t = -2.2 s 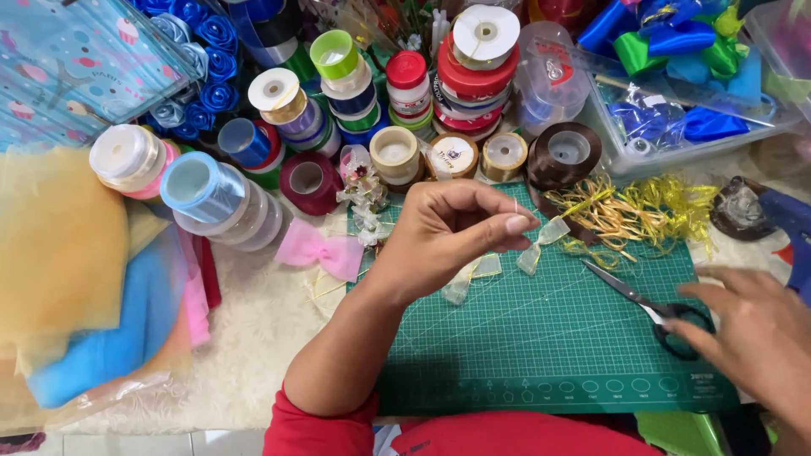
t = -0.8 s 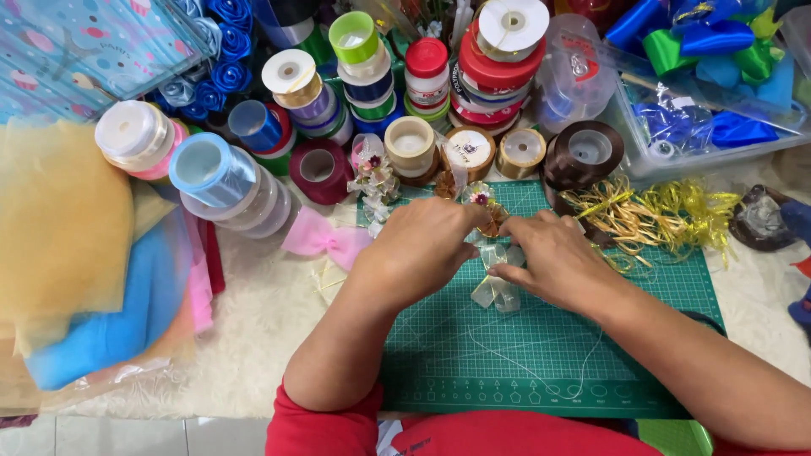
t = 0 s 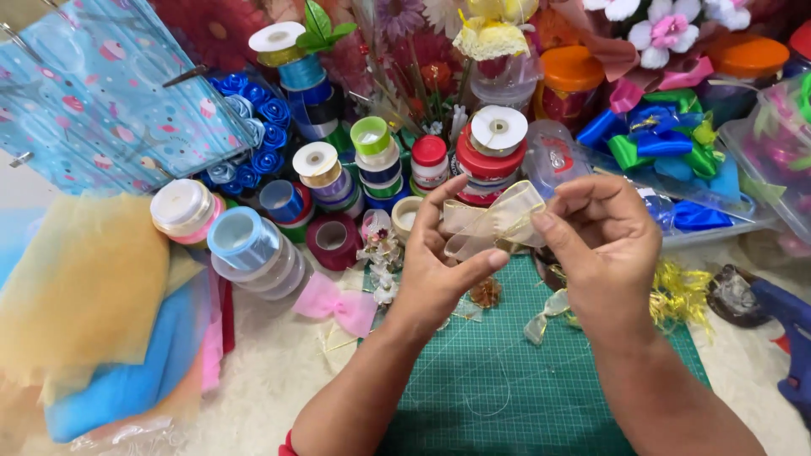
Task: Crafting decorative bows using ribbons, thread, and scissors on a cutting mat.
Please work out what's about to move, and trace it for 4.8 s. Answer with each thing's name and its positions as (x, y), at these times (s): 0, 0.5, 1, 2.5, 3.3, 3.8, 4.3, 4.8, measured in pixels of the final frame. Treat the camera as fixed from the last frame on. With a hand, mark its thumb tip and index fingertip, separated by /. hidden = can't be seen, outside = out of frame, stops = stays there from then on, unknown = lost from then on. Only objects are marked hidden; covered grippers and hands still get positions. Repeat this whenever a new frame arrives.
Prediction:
sheer cream ribbon bow with gold edges: (494, 224) (484, 225) (480, 223) (471, 280) (463, 267) (480, 221) (474, 225) (457, 224)
needle with white thread: (492, 380) (491, 363) (488, 357) hidden hidden hidden hidden (484, 253)
left hand: (499, 256)/(468, 178) (477, 226)/(441, 182) (493, 233)/(452, 179) (476, 281)/(473, 203) (478, 263)/(464, 179) (495, 243)/(447, 166) (482, 246)/(443, 166) (466, 242)/(428, 163)
right hand: (536, 214)/(560, 193) (535, 216)/(552, 197) (506, 227)/(505, 223) (680, 165)/(664, 146) (488, 269)/(492, 276) (508, 240)/(508, 238) (499, 247)/(501, 252) (503, 251)/(500, 259)

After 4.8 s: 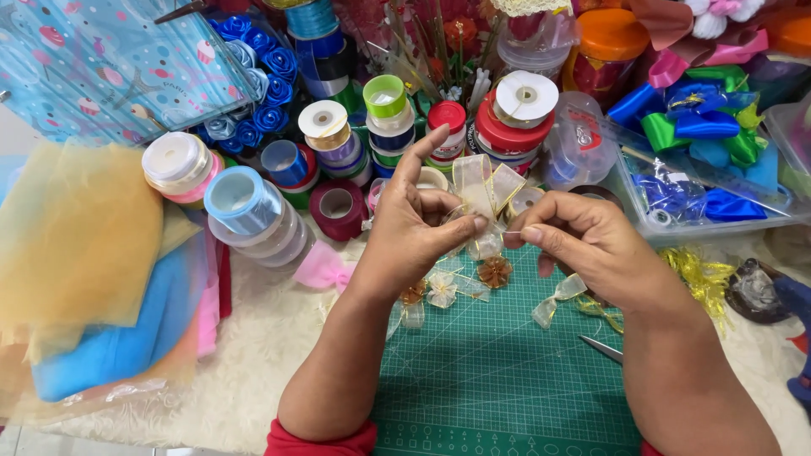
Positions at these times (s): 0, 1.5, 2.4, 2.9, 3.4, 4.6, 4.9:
needle with white thread: (509, 233) (496, 238) (495, 224) (494, 236) (494, 231) (485, 231) hidden
left hand: (487, 220)/(450, 129) (480, 221)/(453, 131) (489, 216)/(457, 127) (489, 209)/(458, 126) (503, 216)/(458, 126) (487, 218)/(468, 197) (492, 222)/(491, 198)
right hand: (525, 232)/(520, 241) (497, 244)/(498, 232) (501, 220)/(501, 221) (496, 222)/(498, 220) (499, 222)/(501, 216) (488, 229)/(487, 227) (489, 221)/(484, 216)

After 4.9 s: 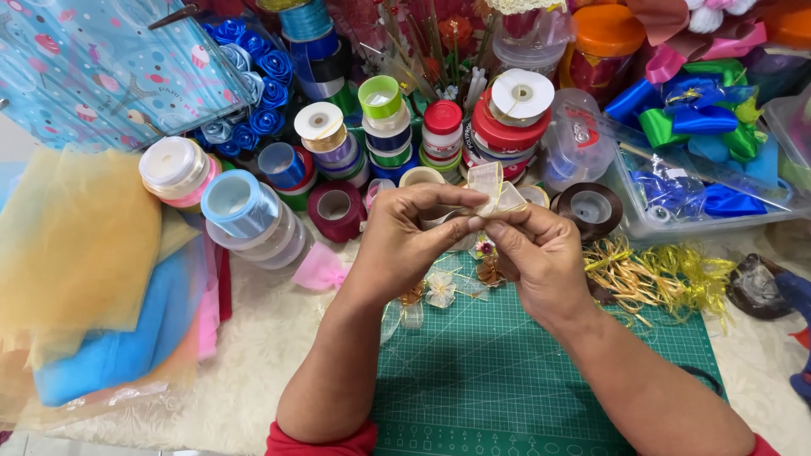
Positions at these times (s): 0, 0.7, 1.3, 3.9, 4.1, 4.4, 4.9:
sheer cream ribbon bow with gold edges: (487, 200) (489, 204) (492, 199) (349, 137) (389, 149) (453, 174) (477, 191)
needle with white thread: hidden hidden hidden hidden (630, 246) (492, 256) (487, 228)
left hand: (485, 222)/(484, 198) (488, 230)/(484, 191) (490, 214)/(480, 171) (344, 157)/(315, 131) (387, 172)/(359, 141) (450, 196)/(426, 159) (477, 205)/(453, 168)
right hand: (484, 221)/(478, 216) (497, 217)/(499, 214) (499, 214)/(500, 209) unknown

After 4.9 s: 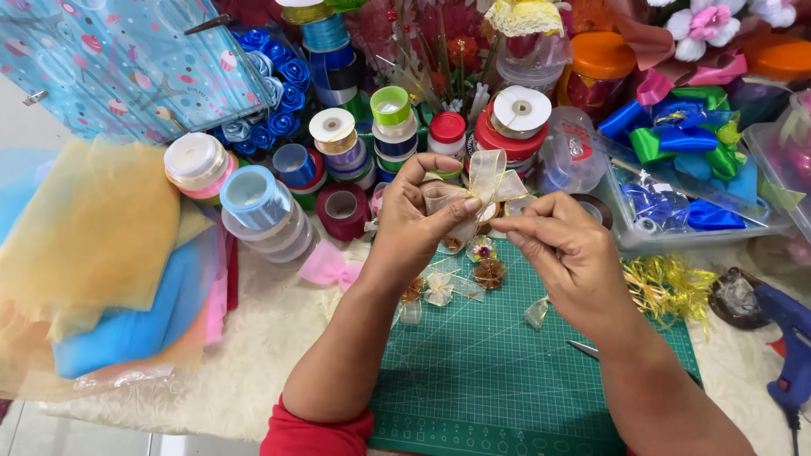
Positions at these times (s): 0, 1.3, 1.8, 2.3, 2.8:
sheer cream ribbon bow with gold edges: (479, 190) (498, 198) (499, 199) stops
left hand: (479, 203)/(458, 169) (491, 210)/(477, 176) (500, 213)/(492, 192) (495, 215)/(494, 199) (496, 223)/(494, 205)

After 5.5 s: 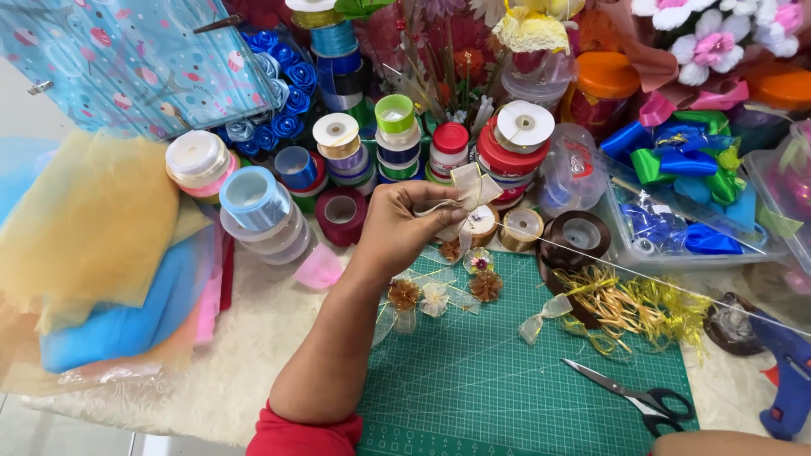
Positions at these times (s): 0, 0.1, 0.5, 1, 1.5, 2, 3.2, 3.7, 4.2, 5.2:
sheer cream ribbon bow with gold edges: (469, 194) (472, 194) (492, 205) (501, 208) (501, 211) (509, 219) (463, 177) (467, 181) (500, 205) (514, 219)
needle with white thread: hidden hidden (501, 229) (504, 229) (503, 230) (506, 241) hidden (578, 290) (496, 229) (505, 241)
left hand: (468, 213)/(463, 189) (474, 214)/(468, 188) (492, 225)/(474, 163) (494, 229)/(478, 164) (497, 229)/(477, 161) (501, 238)/(483, 166) (453, 191)/(412, 125) (461, 195)/(407, 126) (489, 220)/(449, 148) (503, 232)/(471, 159)

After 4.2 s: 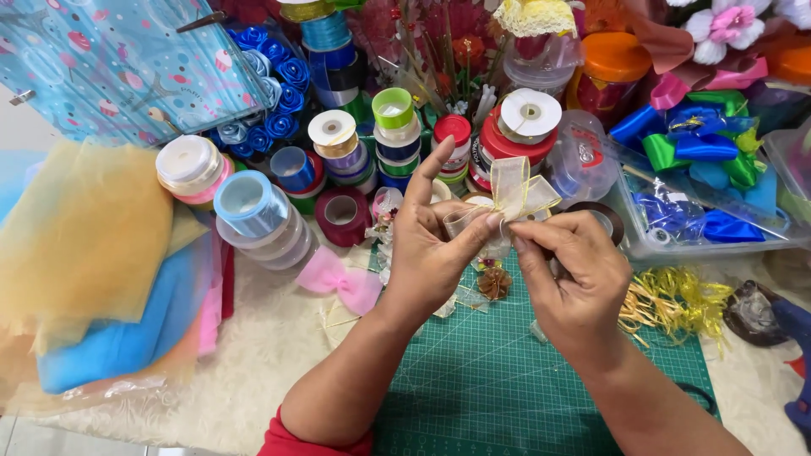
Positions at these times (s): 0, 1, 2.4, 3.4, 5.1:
sheer cream ribbon bow with gold edges: (509, 200) (525, 215) (477, 173) (518, 202) (506, 184)
needle with white thread: (507, 227) (516, 239) (500, 325) (536, 228) (661, 341)
left hand: (499, 218)/(452, 140) (514, 229)/(476, 152) (468, 190)/(411, 124) (506, 226)/(452, 161) (484, 206)/(503, 196)
right hand: (518, 234)/(515, 223) (518, 238)/(532, 242) (519, 422)/(514, 402) (545, 234)/(558, 213) (794, 368)/outside

